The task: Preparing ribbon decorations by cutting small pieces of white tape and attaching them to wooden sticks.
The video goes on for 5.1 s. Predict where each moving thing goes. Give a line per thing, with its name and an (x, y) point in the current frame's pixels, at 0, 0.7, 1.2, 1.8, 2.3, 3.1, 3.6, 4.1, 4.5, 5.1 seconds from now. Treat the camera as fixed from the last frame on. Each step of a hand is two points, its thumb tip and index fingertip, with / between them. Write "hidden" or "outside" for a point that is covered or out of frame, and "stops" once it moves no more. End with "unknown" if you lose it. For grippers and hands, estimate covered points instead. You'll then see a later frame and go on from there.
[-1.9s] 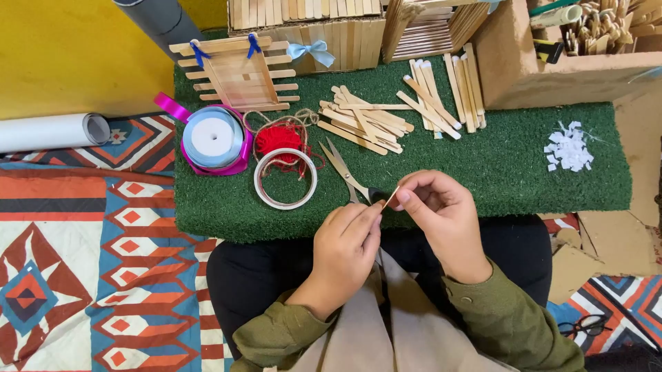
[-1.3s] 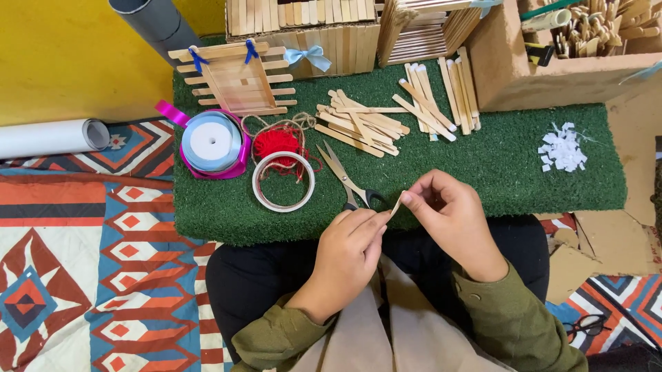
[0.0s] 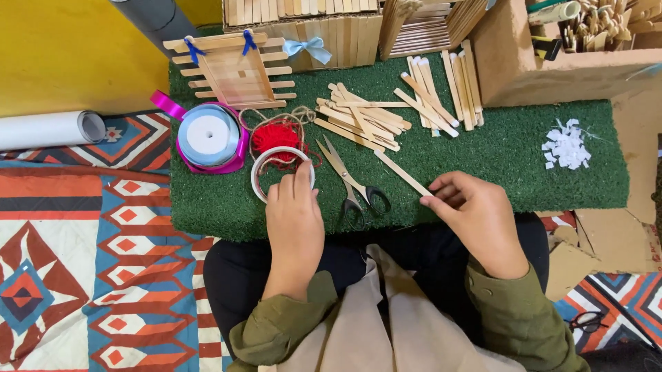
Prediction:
white tape roll: (282, 176) (302, 178) (303, 186) (305, 191) (306, 187) (321, 206) (338, 217) (341, 219) (343, 220) (295, 197)
black-handled scissors: (348, 179) (348, 179) (348, 179) (348, 179) (348, 189) (380, 206) (375, 218) (377, 218) (381, 226) (400, 188)
left hand: (315, 187)/(308, 162) (313, 200)/(311, 188) (308, 196)/(284, 163) (309, 195)/(310, 183) (309, 195)/(305, 178) (328, 221)/(324, 193) (340, 235)/(345, 212) (344, 236)/(350, 215) (346, 243)/(354, 226) (299, 219)/(266, 178)
right hand: (428, 204)/(432, 190) (445, 193)/(445, 185) (440, 191)/(439, 184) (446, 184)/(441, 178) (379, 214)/(371, 185) (396, 252)/(392, 201) (407, 262)/(389, 217) (415, 244)/(393, 217) (428, 233)/(401, 223) (377, 212)/(402, 181)

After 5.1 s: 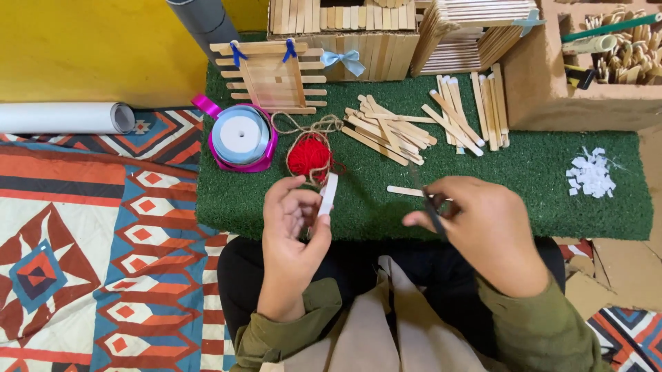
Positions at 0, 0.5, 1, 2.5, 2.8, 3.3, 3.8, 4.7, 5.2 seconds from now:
white tape roll: (326, 200) (351, 209) (364, 217) (350, 180) (350, 180) (350, 180) (350, 180) (343, 178) (345, 176)
black-handled scissors: (428, 202) (366, 182) stops
wooden craft stick: (419, 193) (419, 193) (419, 193) (390, 196) (392, 199) (393, 207) (406, 221) (464, 114) (473, 111)
left hand: (327, 223)/(301, 179) (350, 226)/(342, 186) (372, 246)/(381, 194) (405, 219)/(400, 223) (406, 221)/(403, 227) (405, 222)/(406, 230) (412, 238)/(417, 245) (367, 197)/(372, 173) (357, 195)/(365, 180)
right hand: (405, 223)/(431, 195) (385, 190)/(372, 184) (385, 205)/(392, 197) (416, 228)/(416, 231) (417, 231)/(419, 234) (417, 237)/(421, 236) (403, 259)/(432, 239) (469, 153)/(474, 148) (476, 142)/(476, 141)

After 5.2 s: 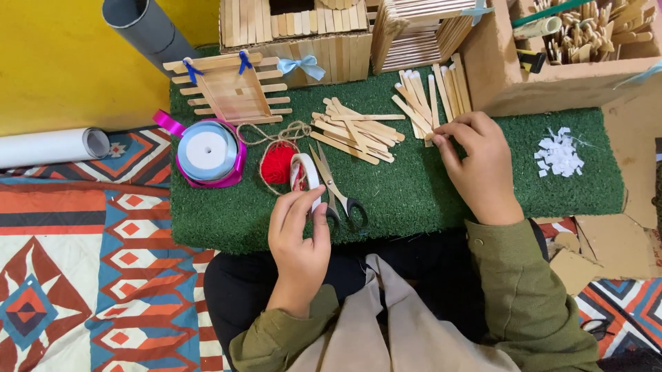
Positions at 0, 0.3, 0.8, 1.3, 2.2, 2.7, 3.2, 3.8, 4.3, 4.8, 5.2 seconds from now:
white tape roll: (305, 183) (300, 184) (300, 188) (303, 200) (326, 215) (326, 221) (340, 231) (343, 233) (344, 228) (307, 205) (335, 221)
black-handled scissors: (331, 186) (331, 186) (331, 186) (330, 188) (441, 189) (382, 219) (372, 223) (378, 230) (381, 228) (358, 197) (348, 192)
wooden craft stick: (433, 103) (428, 105) (418, 110) stops
left hand: (321, 200)/(327, 185) (314, 203)/(317, 190) (315, 208)/(312, 193) (305, 212)/(302, 189) (329, 222)/(329, 203) (332, 230)/(331, 206) (345, 243)/(351, 222) (349, 252)/(354, 232) (340, 259)/(345, 226) (316, 218)/(299, 189) (353, 236)/(354, 205)
right hand: (438, 134)/(437, 133) (429, 144)/(429, 137) (433, 134)/(429, 130) (333, 232)/(337, 203) (455, 231)/(432, 188) (409, 265)/(398, 223) (406, 270)/(390, 223) (427, 237)/(401, 231) (410, 272)/(390, 213) (389, 228)/(379, 186) (353, 205)/(353, 201)

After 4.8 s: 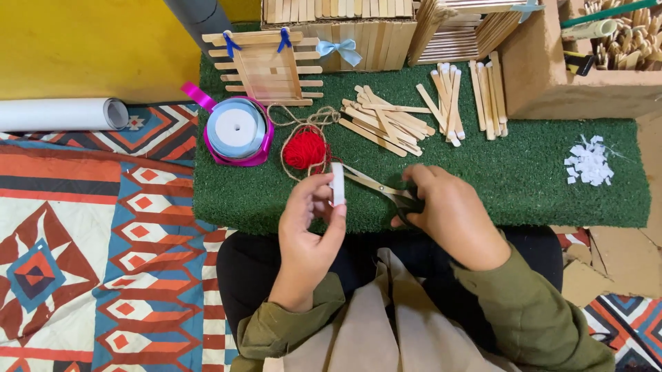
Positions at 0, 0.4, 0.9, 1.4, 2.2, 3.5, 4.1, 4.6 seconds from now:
white tape roll: (337, 192) (366, 211) (380, 221) (399, 231) (340, 179) stops
wooden craft stick: hidden hidden hidden hidden (411, 124) (399, 209) (404, 248) (407, 225)
left hand: (344, 207)/(330, 175) (382, 228)/(387, 196) (387, 247)/(387, 187) (398, 265)/(390, 186) (385, 191)/(366, 156) (396, 224)/(400, 218) (403, 245)/(416, 242) (413, 241)/(411, 236)
right hand: (411, 223)/(406, 180) (385, 196)/(386, 192) (389, 196)/(399, 188) (395, 202)/(401, 196) (423, 138)/(421, 129) (398, 193)/(402, 196) (416, 203)/(406, 205) (453, 171)/(421, 190)

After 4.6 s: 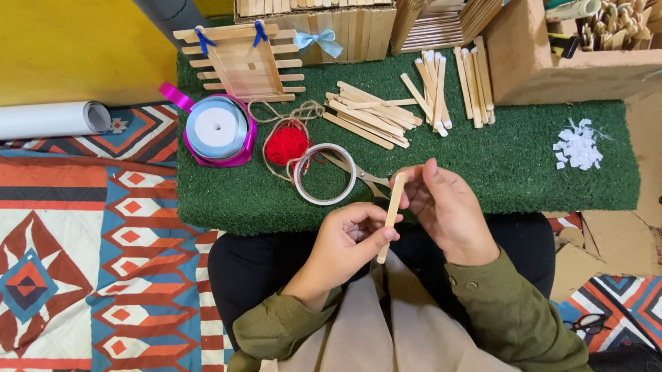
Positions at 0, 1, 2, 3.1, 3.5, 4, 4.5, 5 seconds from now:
white tape roll: (325, 175) (326, 172) (330, 178) (330, 199) (350, 211) (356, 221) (350, 213) (333, 203)
black-handled scissors: (365, 176) (365, 176) (365, 176) (424, 199) (390, 212) (390, 218) (406, 204) (359, 180)
wooden craft stick: (391, 217) (390, 161) (414, 168) (400, 167) stops
left hand: (398, 232)/(397, 227) (377, 202)/(356, 171) (324, 190)/(333, 163) (334, 212)/(330, 183) (353, 233)/(355, 202) (360, 242)/(369, 219) (347, 242)/(345, 199) (330, 212)/(324, 174)
right hand: (435, 160)/(404, 181) (414, 190)/(417, 190) (449, 184)/(449, 172) (452, 238)/(430, 193) (413, 260)/(403, 208) (424, 259)/(407, 220) (422, 256)/(417, 190) (381, 215)/(382, 198)

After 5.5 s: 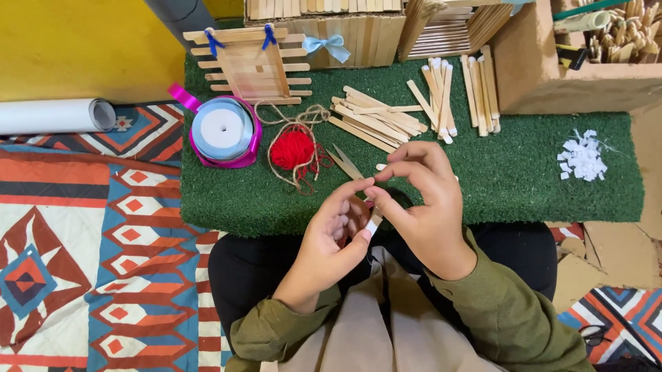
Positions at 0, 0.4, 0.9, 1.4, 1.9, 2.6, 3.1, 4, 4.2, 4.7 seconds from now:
white tape roll: (367, 217) (368, 232) (338, 191) (345, 176) stops
wooden craft stick: (398, 169) (398, 169) (422, 172) (386, 187) (363, 189) (378, 187) (381, 186) (376, 238) (368, 233) (478, 78)
left hand: (370, 233)/(369, 179) (382, 254)/(390, 189) (367, 218)/(375, 194) (407, 219)/(399, 196) (379, 206)/(379, 213) (390, 211)/(389, 216) (398, 218)/(394, 215) (403, 222)/(398, 222) (399, 220)/(396, 221) (370, 195)/(373, 169)
right hand: (368, 184)/(377, 175) (393, 204)/(395, 198) (455, 192)/(459, 175) (425, 209)/(423, 213) (407, 219)/(408, 225) (399, 222)/(409, 230) (403, 224)/(416, 227) (404, 222)/(400, 219) (397, 225)/(394, 216) (481, 122)/(478, 126)

